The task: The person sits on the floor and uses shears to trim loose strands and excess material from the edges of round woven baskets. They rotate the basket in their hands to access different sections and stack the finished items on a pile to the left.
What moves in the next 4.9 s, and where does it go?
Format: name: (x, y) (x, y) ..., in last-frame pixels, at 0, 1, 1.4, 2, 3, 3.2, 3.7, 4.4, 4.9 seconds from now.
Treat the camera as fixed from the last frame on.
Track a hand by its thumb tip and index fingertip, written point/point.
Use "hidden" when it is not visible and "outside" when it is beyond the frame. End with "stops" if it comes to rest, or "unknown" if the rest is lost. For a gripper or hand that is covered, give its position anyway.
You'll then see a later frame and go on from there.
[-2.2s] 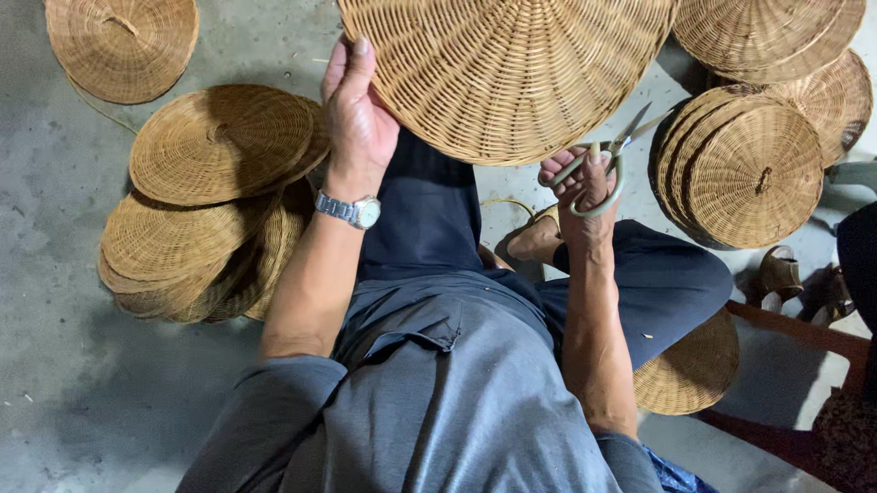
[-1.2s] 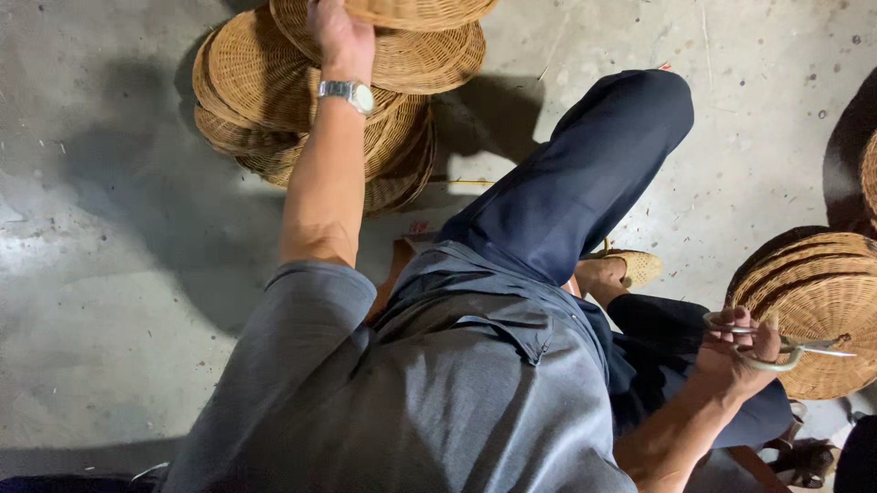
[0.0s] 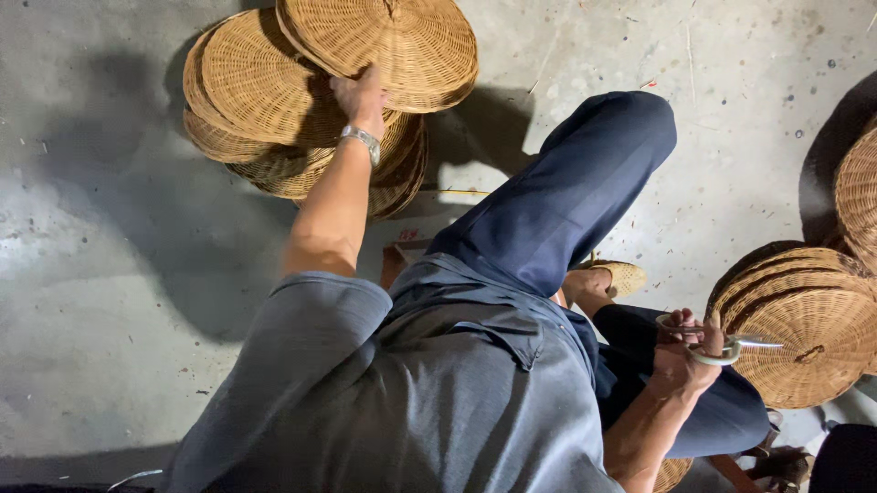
grey-handled shears: (724, 342) (690, 325) (681, 318) (681, 262) (678, 196) (633, 197) (566, 198) (589, 199) (704, 182)
round woven basket lid: (384, 34) (416, 56) stops
round woven basket lid with loose strands: outside outside outside outside outside outside outside (866, 207) (684, 253)
stack of woven basket lids: outside outside outside outside outside outside outside outside (800, 229)
left hand: (376, 60)/(337, 66) (468, 108)/(444, 92) (626, 87)/(630, 38) (704, 275)/(698, 261) (696, 192)/(681, 197) (648, 194)/(633, 199) (582, 195)/(565, 207) (600, 198)/(591, 207) (723, 177)/(713, 183)
right hand: (721, 315)/(704, 319) (682, 301)/(667, 304) (675, 300)/(663, 298) (655, 265)/(687, 265) (778, 264)/(733, 263) (779, 265)/(729, 264) (806, 235)/(784, 228) (785, 238)/(783, 227) (645, 312)/(644, 298)

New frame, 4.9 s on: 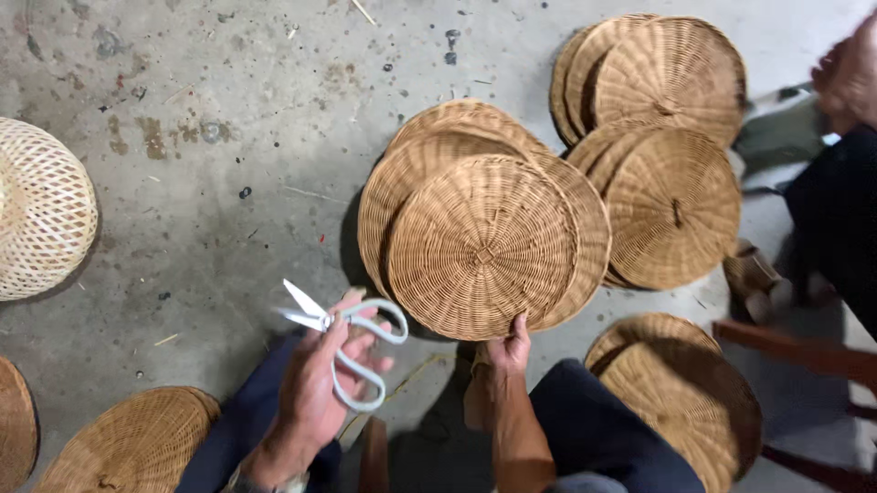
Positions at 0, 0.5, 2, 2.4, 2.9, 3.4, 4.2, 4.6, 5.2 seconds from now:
grey-handled shears: (338, 329) (383, 275) (592, 272) (631, 278) (647, 264) (596, 339) (580, 348) (646, 389) (644, 379)
round woven basket lid with loose strands: (482, 248) (493, 278) (478, 262) (479, 273) (411, 241) (404, 282) (409, 296) (435, 328) (418, 340)
stack of woven basket lids: (473, 212) (453, 282) stops
left hand: (337, 320)/(360, 296) (385, 263)/(400, 249) (421, 268)/(387, 242) (428, 284)/(424, 286) (263, 304)/(269, 279) (200, 439)/(207, 373) outside/(201, 444) outside/(198, 414) outside/(199, 421)
right hand: (524, 309)/(515, 292) (506, 295)/(503, 284) (572, 283)/(568, 257) (578, 289)/(591, 264) (611, 263)/(623, 261) (558, 350)/(555, 322) (553, 353)/(550, 332) (601, 396)/(608, 391) (594, 398)/(608, 360)

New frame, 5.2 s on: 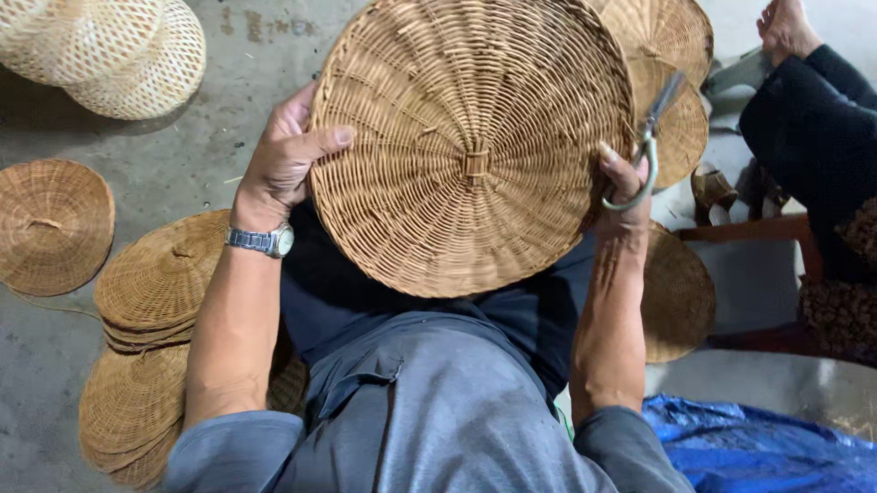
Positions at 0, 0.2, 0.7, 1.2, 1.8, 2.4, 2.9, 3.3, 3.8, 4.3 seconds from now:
grey-handled shears: (645, 140) (627, 139) (607, 133) (587, 187) (584, 182) (590, 176) (623, 175) (633, 163) (622, 150) (602, 172)
round woven basket lid with loose strands: (473, 144) (469, 143) (454, 143) (445, 123) (454, 132) (455, 128) (467, 132) (465, 147) (470, 178) (522, 125)
left hand: (348, 133)/(355, 79) (354, 143)/(358, 103) (349, 154)/(350, 115) (329, 150)/(321, 113) (355, 162)/(345, 127) (361, 167)/(350, 138) (352, 177)/(351, 153) (338, 112)/(300, 60) (497, 109)/(487, 87) (441, 61)/(447, 64)
right hand: (609, 159)/(619, 141) (596, 152)/(594, 139) (580, 150)/(584, 130) (579, 194)/(568, 194) (553, 181)/(554, 171) (555, 174)/(563, 175) (579, 175)/(584, 170) (580, 175)/(607, 173) (565, 181)/(590, 148) (585, 183)/(553, 177)

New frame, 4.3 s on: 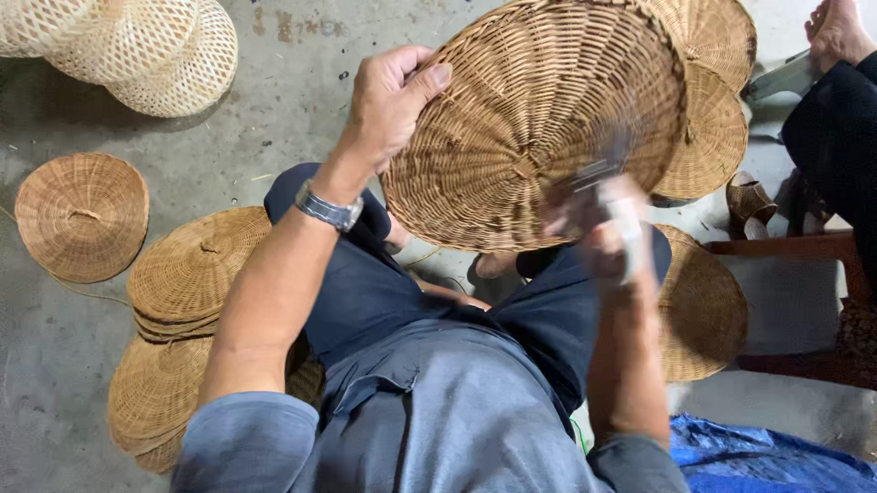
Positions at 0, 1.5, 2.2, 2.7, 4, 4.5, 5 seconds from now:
grey-handled shears: (612, 178) (497, 181) (504, 182) (480, 233) (489, 181) (483, 174) (479, 178)
round woven basket lid with loose strands: (532, 130) (561, 139) (573, 140) (569, 128) (574, 121) (567, 118) (550, 110)
left hand: (450, 67)/(456, 69) (464, 82)/(476, 79) (463, 86)/(478, 74) (448, 73)/(459, 70) (432, 73)/(444, 73) (429, 80)/(440, 77) (431, 96)/(428, 81)
right hand: (595, 190)/(563, 183) (508, 204)/(487, 212) (524, 207)/(490, 217) (473, 273)/(474, 243) (488, 212)/(476, 207) (516, 183)/(467, 210) (519, 181)/(466, 210)

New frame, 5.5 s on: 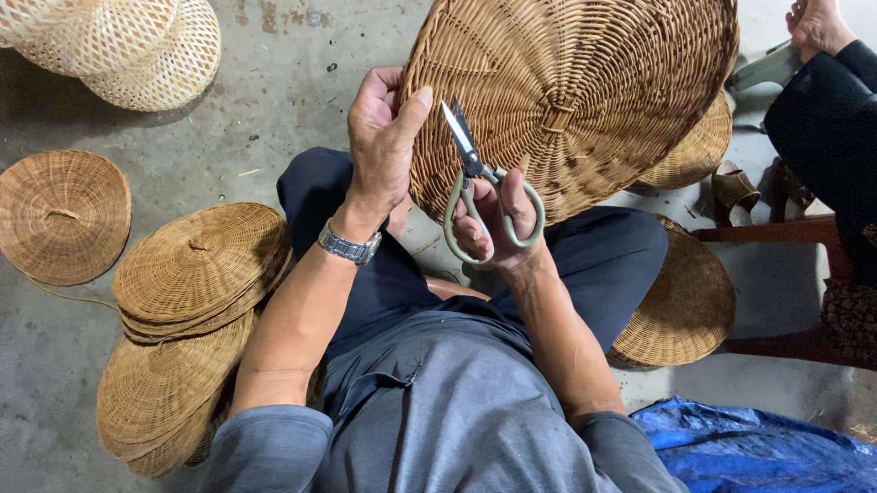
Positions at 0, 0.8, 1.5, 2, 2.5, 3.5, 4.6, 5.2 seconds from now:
grey-handled shears: (476, 173) (502, 207) (406, 207) (398, 217) (401, 217) (615, 149) (678, 108) (452, 124)
round woven basket lid with loose strands: (565, 96) (531, 109) (505, 132) (491, 143) (494, 149) (480, 155) (479, 119) (497, 102)
left hand: (424, 92)/(418, 78) (416, 108)/(403, 83) (403, 133)/(398, 106) (403, 147)/(398, 120) (407, 152)/(401, 124) (387, 147)/(383, 128) (352, 103)/(352, 76) (387, 120)/(383, 95)
right hand: (524, 171)/(462, 211) (460, 223)/(488, 182) (419, 211)/(425, 141) (408, 216)/(420, 159) (410, 208)/(426, 163) (595, 151)/(632, 143) (634, 98)/(659, 100) (421, 154)/(468, 144)

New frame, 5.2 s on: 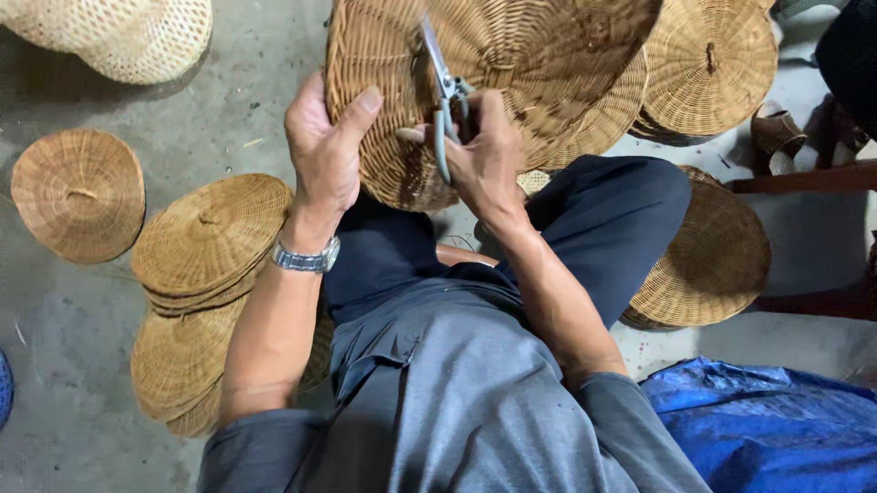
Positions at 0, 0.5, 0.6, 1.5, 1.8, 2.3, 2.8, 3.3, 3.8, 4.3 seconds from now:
grey-handled shears: (447, 93) (382, 156) (382, 150) (541, 94) (540, 89) (538, 83) (581, 109) (627, 72) (653, 92) (600, 104)
round woven basket lid with loose strands: (493, 66) (464, 40) (456, 38) (420, 28) (420, 25) (418, 25) (407, 25) (417, 28) (452, 34) (412, 15)
left hand: (371, 95)/(365, 65) (352, 88)/(342, 58) (340, 83)/(328, 51) (292, 98)/(278, 65) (296, 98)/(279, 65) (301, 103)/(287, 70) (275, 90)/(262, 58) (277, 80)/(266, 57) (196, 104)/outside (340, 129)/(335, 94)
right hand: (415, 128)/(465, 114) (395, 172)/(411, 101) (397, 173)/(413, 103) (537, 120)/(569, 109) (538, 118)/(567, 112) (535, 108)/(560, 119) (572, 133)/(600, 118) (588, 82)/(635, 78) (620, 96)/(615, 67) (555, 118)/(598, 113)

